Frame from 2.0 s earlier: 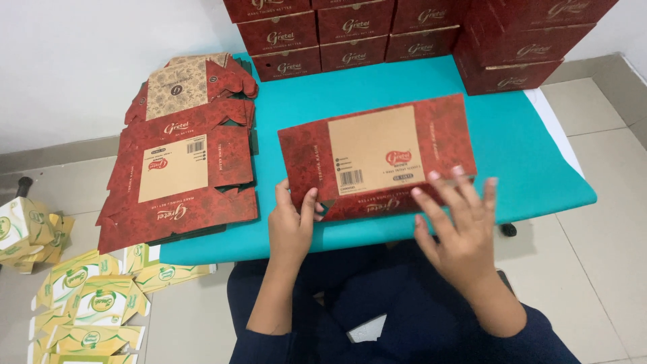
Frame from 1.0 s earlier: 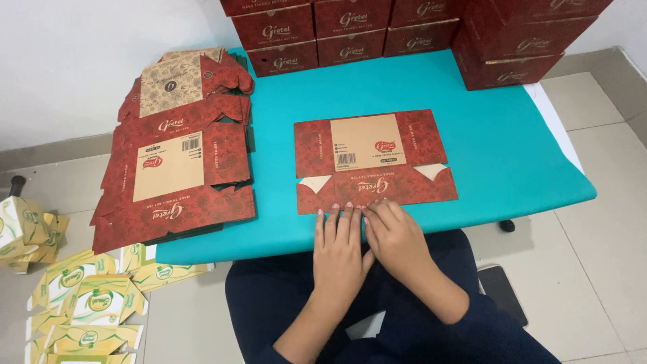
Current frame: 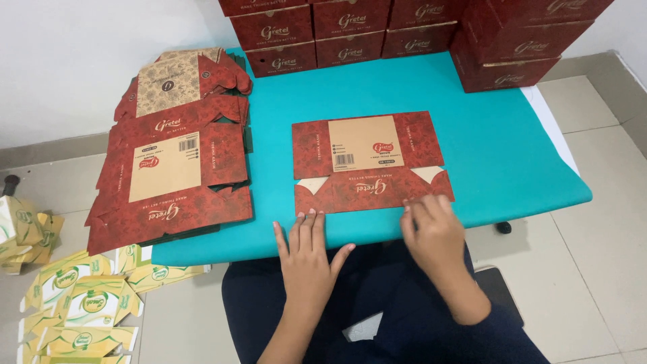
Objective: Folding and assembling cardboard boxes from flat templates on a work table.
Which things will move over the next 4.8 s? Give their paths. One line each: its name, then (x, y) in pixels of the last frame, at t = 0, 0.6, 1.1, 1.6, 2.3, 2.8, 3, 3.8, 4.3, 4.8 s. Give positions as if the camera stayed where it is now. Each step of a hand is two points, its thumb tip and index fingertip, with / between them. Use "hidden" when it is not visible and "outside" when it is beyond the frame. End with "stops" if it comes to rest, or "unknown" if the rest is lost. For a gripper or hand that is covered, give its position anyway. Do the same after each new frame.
red and brown cardboard box template: (370, 160) (369, 160) (370, 140) (413, 147) (384, 161) (391, 161) (389, 162) (390, 160) (390, 158) (390, 154)
left hand: (355, 244)/(322, 213) (358, 251)/(322, 214) (354, 254)/(324, 214) (344, 253)/(315, 218) (294, 227)/(300, 212) (295, 211)/(285, 186) (305, 228)/(304, 206) (322, 236)/(312, 208) (356, 262)/(319, 206) (361, 251)/(327, 195)
right hand: (407, 207)/(405, 206) (438, 139)/(444, 140) (445, 118)/(445, 120) (438, 204)/(424, 199) (364, 246)/(362, 227) (311, 236)/(304, 221) (315, 229)/(308, 220) (319, 231)/(314, 218) (377, 237)/(370, 208) (371, 178)/(374, 155)

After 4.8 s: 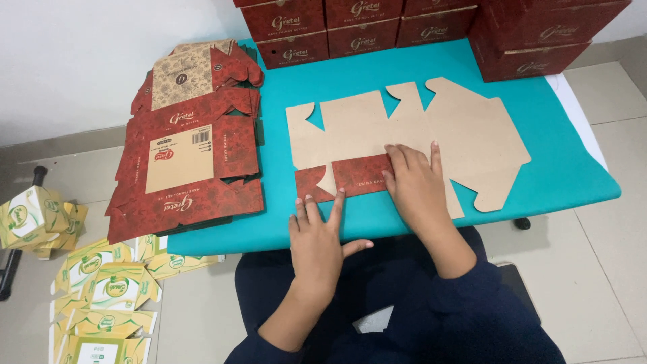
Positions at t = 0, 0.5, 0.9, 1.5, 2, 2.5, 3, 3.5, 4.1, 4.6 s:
left hand: (374, 246)/(339, 188) (370, 241)/(340, 194) (371, 239)/(339, 194) (370, 239)/(339, 195) (414, 271)/(392, 191) (425, 262)/(400, 199) (417, 257)/(404, 201) (415, 252)/(402, 203) (446, 268)/(419, 203) (464, 264)/(446, 197)
right hand: (384, 172)/(388, 148) (370, 200)/(365, 192) (396, 192)/(393, 187) (405, 202)/(394, 186) (403, 223)/(394, 198) (441, 194)/(464, 152) (413, 215)/(407, 200) (411, 216)/(407, 202) (448, 242)/(461, 193) (488, 187)/(514, 163)

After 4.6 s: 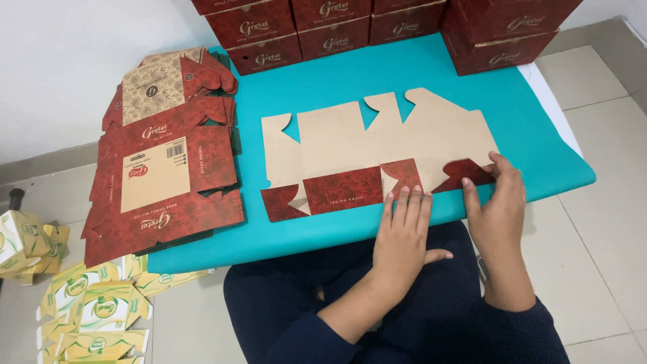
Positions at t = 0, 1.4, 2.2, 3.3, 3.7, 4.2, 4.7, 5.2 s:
red and brown cardboard box template: (380, 152) (380, 154) (373, 161) (367, 140) (368, 140) (368, 143) (375, 165) (383, 176)
left hand: (450, 258)/(428, 193) (453, 248)/(429, 189) (347, 242)/(339, 205) (342, 235)/(342, 232) (341, 236)/(342, 232) (342, 236)/(343, 233) (308, 254)/(313, 251) (266, 212)/(254, 184)
right hand: (467, 181)/(491, 156) (481, 193)/(474, 170) (418, 250)/(404, 240) (360, 237)/(355, 232) (390, 231)/(389, 226) (368, 237)/(362, 231) (422, 227)/(411, 213) (357, 247)/(358, 233)

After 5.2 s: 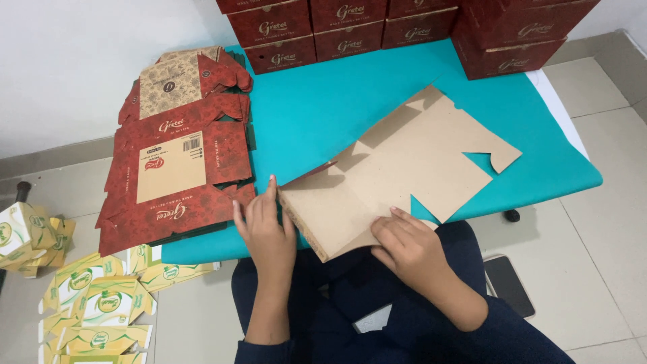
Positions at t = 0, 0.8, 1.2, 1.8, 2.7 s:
red and brown cardboard box template: (396, 174) (415, 169) stops
left hand: (280, 207)/(271, 179) (316, 223)/(307, 216) (335, 237)/(314, 215) (345, 247)/(315, 216) (383, 245)/(366, 200)
right hand: (369, 243)/(371, 229) (351, 199)/(349, 173) (345, 210)/(341, 195) (368, 226)/(356, 211) (397, 248)/(385, 211)

